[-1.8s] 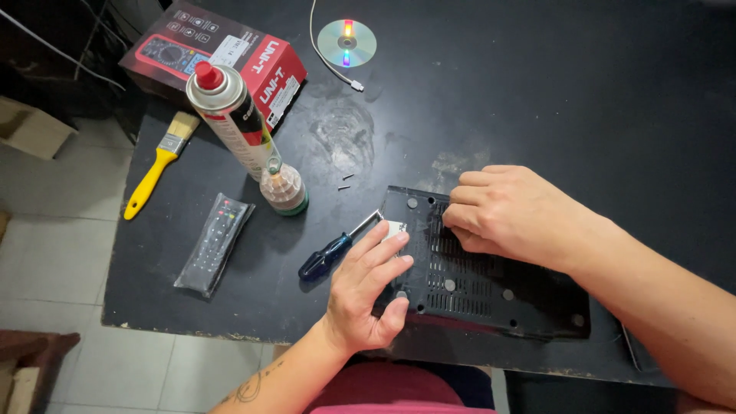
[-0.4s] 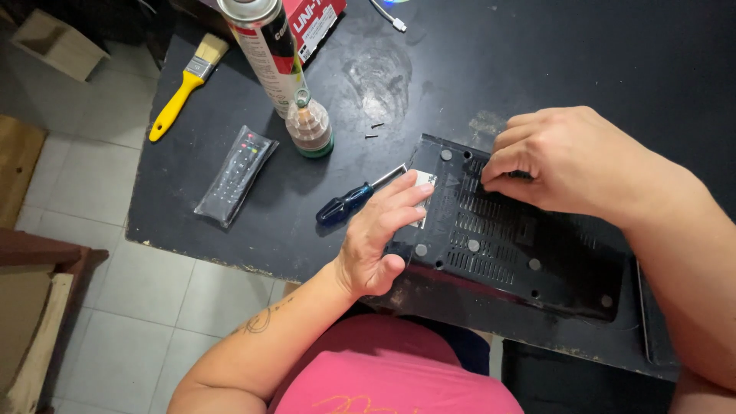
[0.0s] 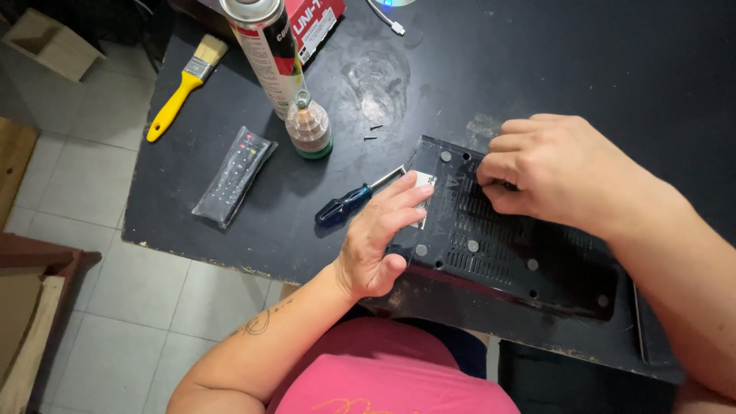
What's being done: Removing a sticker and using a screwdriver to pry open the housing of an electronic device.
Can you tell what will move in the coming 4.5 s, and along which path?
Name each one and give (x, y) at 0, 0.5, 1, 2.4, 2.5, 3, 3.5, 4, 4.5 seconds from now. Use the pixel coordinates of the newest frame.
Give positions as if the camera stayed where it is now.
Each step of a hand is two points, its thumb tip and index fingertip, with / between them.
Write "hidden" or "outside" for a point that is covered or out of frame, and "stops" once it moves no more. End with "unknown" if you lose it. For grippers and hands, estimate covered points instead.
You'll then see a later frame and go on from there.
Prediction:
right hand: (485, 188)/(498, 185) (480, 188)/(500, 190) (479, 193)/(486, 186) (479, 193)/(482, 196) (480, 191)/(483, 195) (480, 191)/(496, 196) (475, 195)/(488, 189) stops

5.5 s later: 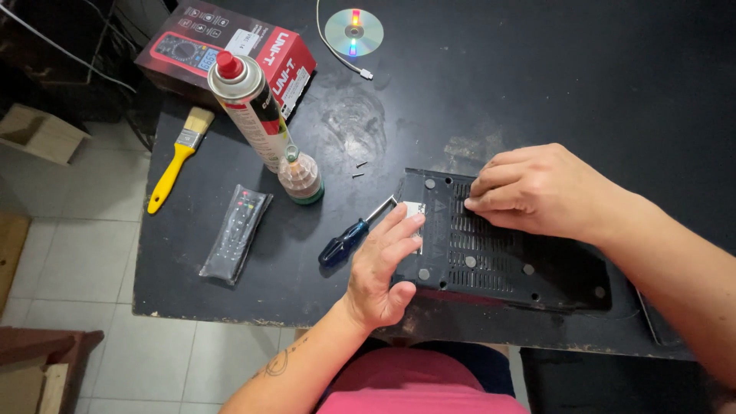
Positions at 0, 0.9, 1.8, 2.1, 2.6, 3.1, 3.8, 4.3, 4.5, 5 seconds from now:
left hand: (408, 287)/(420, 241) (413, 294)/(423, 245) (409, 303)/(422, 246) (409, 303)/(422, 245) (407, 303)/(421, 241) (404, 294)/(418, 244) (407, 301)/(422, 242) (409, 302)/(422, 241) (408, 301)/(421, 243) (407, 293)/(420, 245)
right hand: (472, 215)/(477, 211) (480, 214)/(482, 214) (477, 211)/(489, 207) (471, 210)/(481, 205) (474, 208)/(487, 204) (486, 201)/(494, 213) (473, 204)/(481, 202) (476, 204)/(488, 202) (476, 204)/(487, 203) (474, 202)/(493, 208)

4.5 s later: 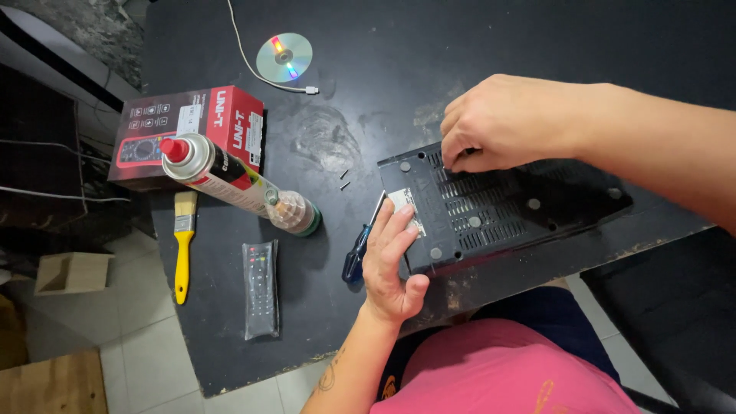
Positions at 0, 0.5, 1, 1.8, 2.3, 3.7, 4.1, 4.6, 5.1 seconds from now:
right hand: (455, 166)/(465, 159) (454, 164)/(473, 161) (458, 169)/(454, 170) (449, 163)/(480, 163) (455, 168)/(464, 154) (455, 169)/(461, 168) (454, 169)/(468, 158) (452, 166)/(470, 158) (449, 151)/(461, 152)

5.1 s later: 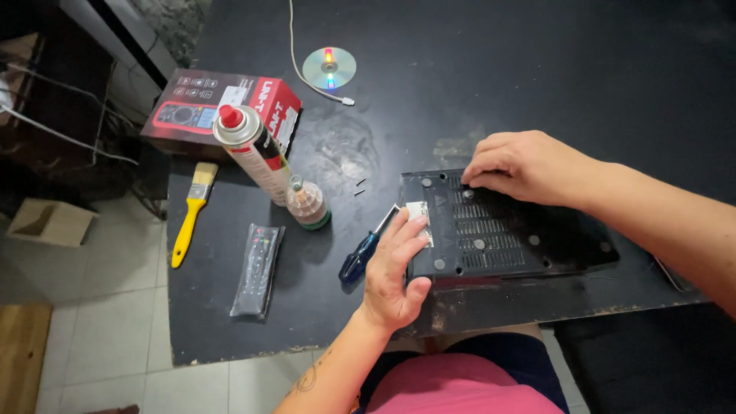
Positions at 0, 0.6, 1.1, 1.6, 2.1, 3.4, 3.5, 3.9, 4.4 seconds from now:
clear plastic dome lid: (304, 199) (304, 199) (304, 199) (304, 199) (304, 199) (324, 248) (327, 247) (323, 251) (319, 244)
green and red screwdriver bit holder: (314, 216) (314, 216) (314, 216) (314, 216) (314, 216) (342, 251) (341, 252) (342, 247) (336, 248)
left hand: (428, 285)/(427, 235) (428, 286)/(427, 235) (423, 283)/(426, 240) (422, 284)/(423, 241) (353, 220)/(305, 204) (321, 249)/(338, 214) (331, 239)/(338, 222) (335, 224)/(317, 216) (322, 223)/(321, 220)
right hand: (470, 179)/(480, 183) (468, 190)/(477, 197) (476, 191)/(484, 195) (470, 195)/(472, 197) (473, 189)/(485, 192) (322, 268)/(338, 216) (319, 270)/(337, 216) (318, 263)/(340, 219) (324, 265)/(338, 223)

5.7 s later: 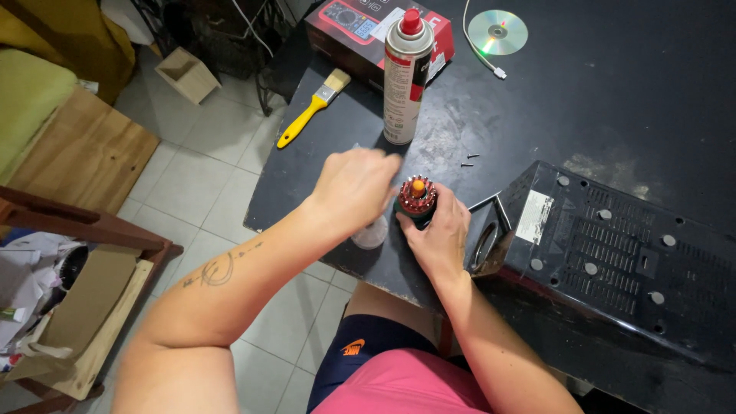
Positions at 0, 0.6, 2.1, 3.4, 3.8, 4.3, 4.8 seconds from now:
clear plastic dome lid: (369, 231) (372, 217) stops
orange screwdriver handle: (419, 186) (417, 157) (372, 269) (480, 282) (563, 224) (571, 214) (567, 211)
small metal screwdriver bit: hidden hidden (450, 283) (583, 304) (622, 267) (667, 224) (662, 223)
left hand: (389, 191)/(386, 176) (413, 148)/(413, 143) (358, 248)/(372, 262) (519, 306)/(505, 286) (626, 244)/(612, 229) (643, 224)/(632, 211) (638, 216)/(621, 211)
right hand: (399, 219)/(431, 186) (396, 217)/(431, 186) (457, 285)/(464, 284) (636, 345)/(645, 342) (683, 255)/(687, 230) stops

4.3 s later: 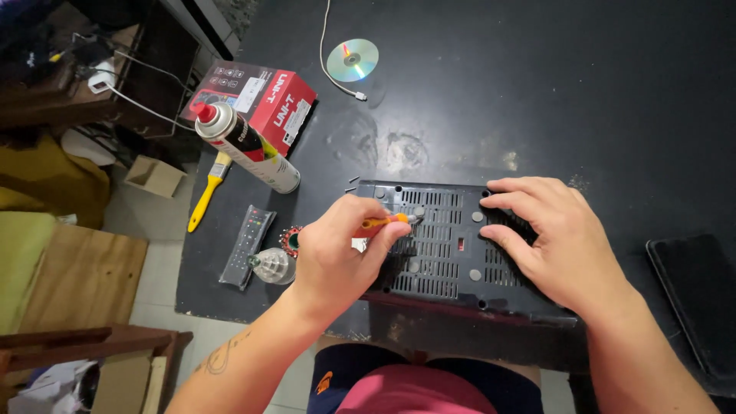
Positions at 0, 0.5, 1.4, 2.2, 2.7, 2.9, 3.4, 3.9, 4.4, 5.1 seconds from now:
orange screwdriver handle: (378, 224) (378, 222) (411, 250) (401, 243) (395, 240) (392, 239) (390, 239) (384, 233) (375, 224) (353, 229)
small metal screwdriver bit: (420, 217) (421, 217) (424, 215) (422, 215) (421, 214) (422, 213) (420, 210) (416, 208) (407, 195) (386, 192)
left hand: (403, 224)/(384, 218) (401, 217)/(380, 220) (420, 266)/(409, 276) (402, 243)/(412, 241) (403, 248)/(386, 259) (394, 241)/(372, 262) (391, 243)/(373, 265) (382, 233)/(365, 252) (374, 226)/(357, 243) (349, 228)/(347, 239)
right hand: (485, 229)/(484, 207) (484, 230)/(485, 205) (484, 232)/(482, 209) (483, 234)/(482, 211) (485, 235)/(484, 212) (485, 234)/(483, 212) (485, 234)/(483, 213) (485, 234)/(482, 210) (424, 212)/(429, 211) (422, 205)/(440, 224)

